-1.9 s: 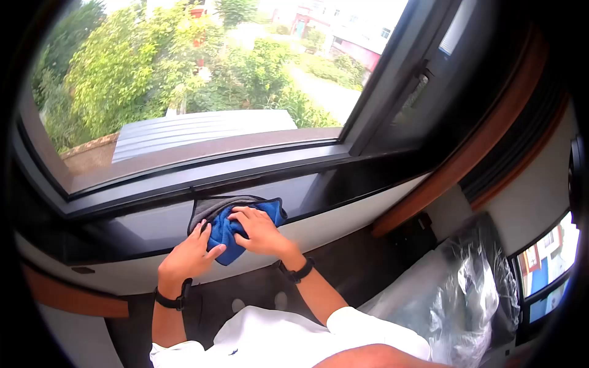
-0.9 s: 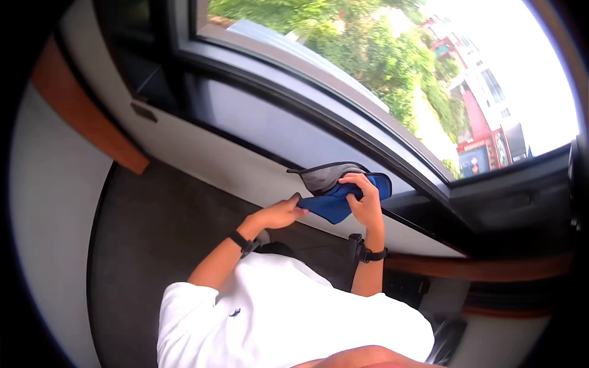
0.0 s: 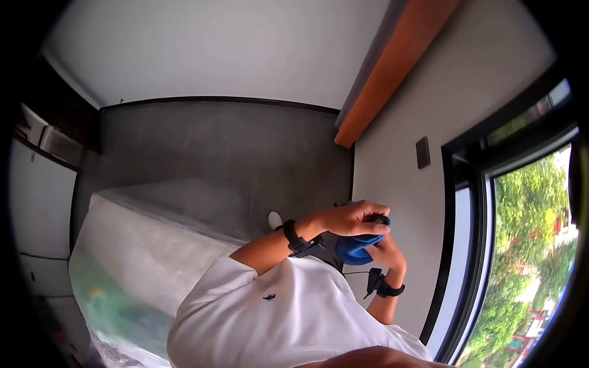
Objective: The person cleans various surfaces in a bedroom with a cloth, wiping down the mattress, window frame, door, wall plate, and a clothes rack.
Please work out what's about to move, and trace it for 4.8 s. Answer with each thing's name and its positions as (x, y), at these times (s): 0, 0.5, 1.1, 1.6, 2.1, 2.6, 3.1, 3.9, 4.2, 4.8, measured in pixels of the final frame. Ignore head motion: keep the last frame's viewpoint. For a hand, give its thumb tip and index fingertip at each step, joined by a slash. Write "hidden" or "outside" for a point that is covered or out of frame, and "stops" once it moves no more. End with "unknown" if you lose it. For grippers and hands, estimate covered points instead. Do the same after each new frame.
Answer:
blue and gray cleaning cloth: (359, 241) (273, 125) (366, 81) (446, 103) (478, 166) (393, 144) (181, 101) (95, 92) (83, 108) (54, 136)
left hand: (385, 231)/(367, 229) (244, 113)/(246, 121) (352, 88)/(355, 80) (421, 104)/(436, 102) (427, 130)/(447, 134) (380, 148)/(392, 163) (178, 87)/(174, 90) (105, 96)/(108, 99) (78, 114)/(77, 119) (61, 136)/(60, 139)
right hand: (356, 244)/(356, 231) (300, 130)/(303, 118) (367, 79)/(363, 79) (431, 81)/(447, 90) (476, 167)/(494, 175) (379, 130)/(391, 136) (183, 112)/(175, 117) (90, 87)/(91, 89) (88, 99)/(86, 102) (50, 137)/(51, 139)

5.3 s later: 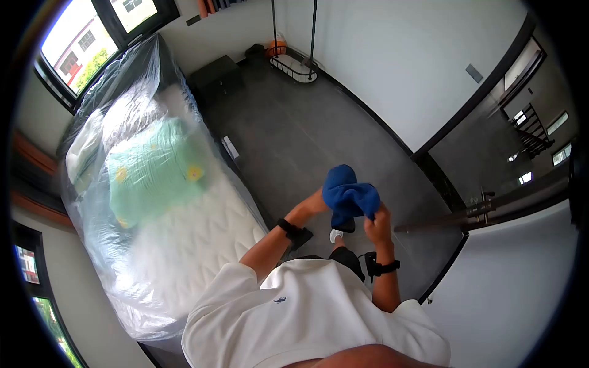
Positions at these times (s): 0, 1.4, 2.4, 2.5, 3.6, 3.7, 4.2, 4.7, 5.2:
blue and gray cleaning cloth: (349, 196) (314, 19) outside outside outside outside (357, 4) (416, 43) (448, 79)
left hand: (345, 210)/(353, 192) (296, 18)/(303, 17) outside outside outside outside (352, 8)/(353, 12) (418, 35)/(423, 44) (452, 75)/(451, 81)
right hand: (365, 207)/(362, 202) (330, 21)/(327, 22) outside outside outside outside outside (414, 45)/(419, 43) (498, 129)/(501, 142)

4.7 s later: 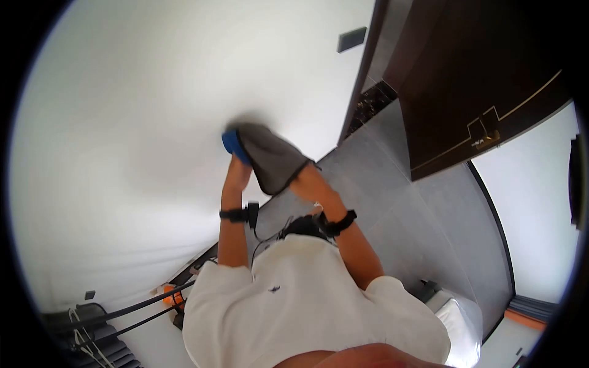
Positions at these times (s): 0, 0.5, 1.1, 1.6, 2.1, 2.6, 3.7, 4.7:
blue and gray cleaning cloth: (264, 156) (319, 93) (357, 94) (374, 83) (386, 87) (395, 73) (399, 97) (404, 43)
dark brown door with gold handle: (479, 83) (479, 83) (494, 91) (496, 97) (448, 45) (416, 28) (408, 23) (408, 23)
left hand: (238, 140)/(253, 128) (318, 83)/(318, 87) (361, 84)/(359, 88) (371, 70)/(373, 75) (379, 80)/(382, 86) (403, 77)/(403, 80) (401, 97)/(404, 97) (407, 39)/(401, 34)
right hand: (282, 171)/(276, 153) (510, 136)/(507, 131) (545, 148)/(539, 140) (532, 144)/(527, 133) (441, 90)/(437, 96) (398, 75)/(400, 79) (405, 38)/(405, 41) (410, 71)/(402, 63)

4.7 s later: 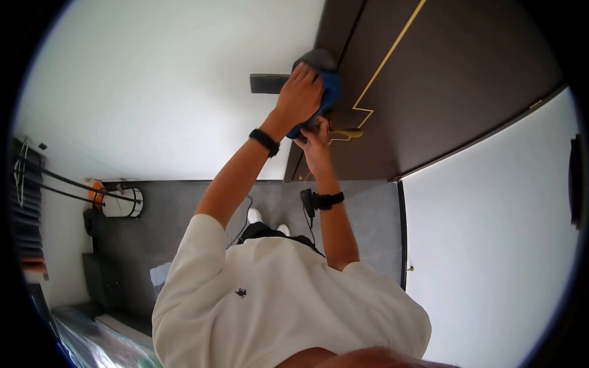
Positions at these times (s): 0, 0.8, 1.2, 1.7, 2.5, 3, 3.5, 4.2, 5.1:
blue and gray cleaning cloth: (318, 90) (203, 201) (116, 226) (75, 211) hidden (26, 164) (30, 169) (35, 176) (31, 191)
left hand: (322, 86)/(320, 78) (184, 209)/(186, 200) (114, 237)/(113, 231) (70, 223)/(73, 218) unknown
right hand: (306, 126)/(308, 114) (209, 207)/(210, 198) (133, 225)/(133, 219) (73, 204)/(75, 209) unknown

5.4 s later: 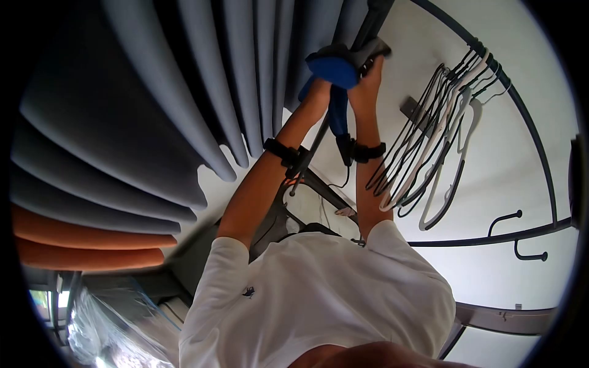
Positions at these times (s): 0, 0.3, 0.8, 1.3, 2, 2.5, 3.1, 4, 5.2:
blue and gray cleaning cloth: (341, 70) (334, 91) (318, 124) (320, 117) (317, 127) (317, 129) (316, 142) (345, 81) (343, 84)
gray and orange curtain: (152, 124) (152, 124) (152, 124) (152, 124) (190, 111) (323, 25) (379, 19) (267, 56) (231, 45)
left hand: (326, 65)/(340, 62) (321, 86)/(325, 84) (314, 126)/(318, 126) (300, 127)/(307, 131) (94, 151)/(94, 138) outside outside (231, 39)/(242, 32) (332, 115)/(331, 93)
right hand: (345, 58)/(370, 41) (342, 71)/(338, 65) (321, 106)/(319, 103) (326, 104)/(325, 101) (318, 103)/(322, 98) (318, 109)/(326, 100) (317, 127)/(319, 123) (381, 17)/(384, 20) (364, 43)/(370, 45)

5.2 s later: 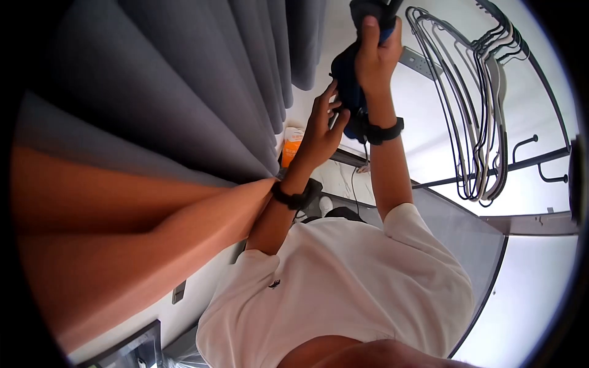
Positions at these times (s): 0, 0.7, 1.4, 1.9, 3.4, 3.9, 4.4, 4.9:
blue and gray cleaning cloth: (354, 74) (321, 120) (328, 116) (329, 147) (415, 98) (414, 90) (408, 76) (422, 64)
left hand: (352, 111)/(338, 83) (326, 114)/(324, 104) (325, 86)/(328, 91) (325, 127)/(327, 130) (401, 58)/(391, 56) (382, 68)/(377, 69) (399, 69)/(390, 57) (410, 65)/(407, 46)
right hand: (368, 19)/(371, 18) (320, 100)/(326, 98) (328, 101)/(333, 92) (319, 168)/(323, 161) (428, 108)/(424, 105) (440, 88)/(438, 83) (423, 74)/(427, 75) (437, 70)/(440, 66)

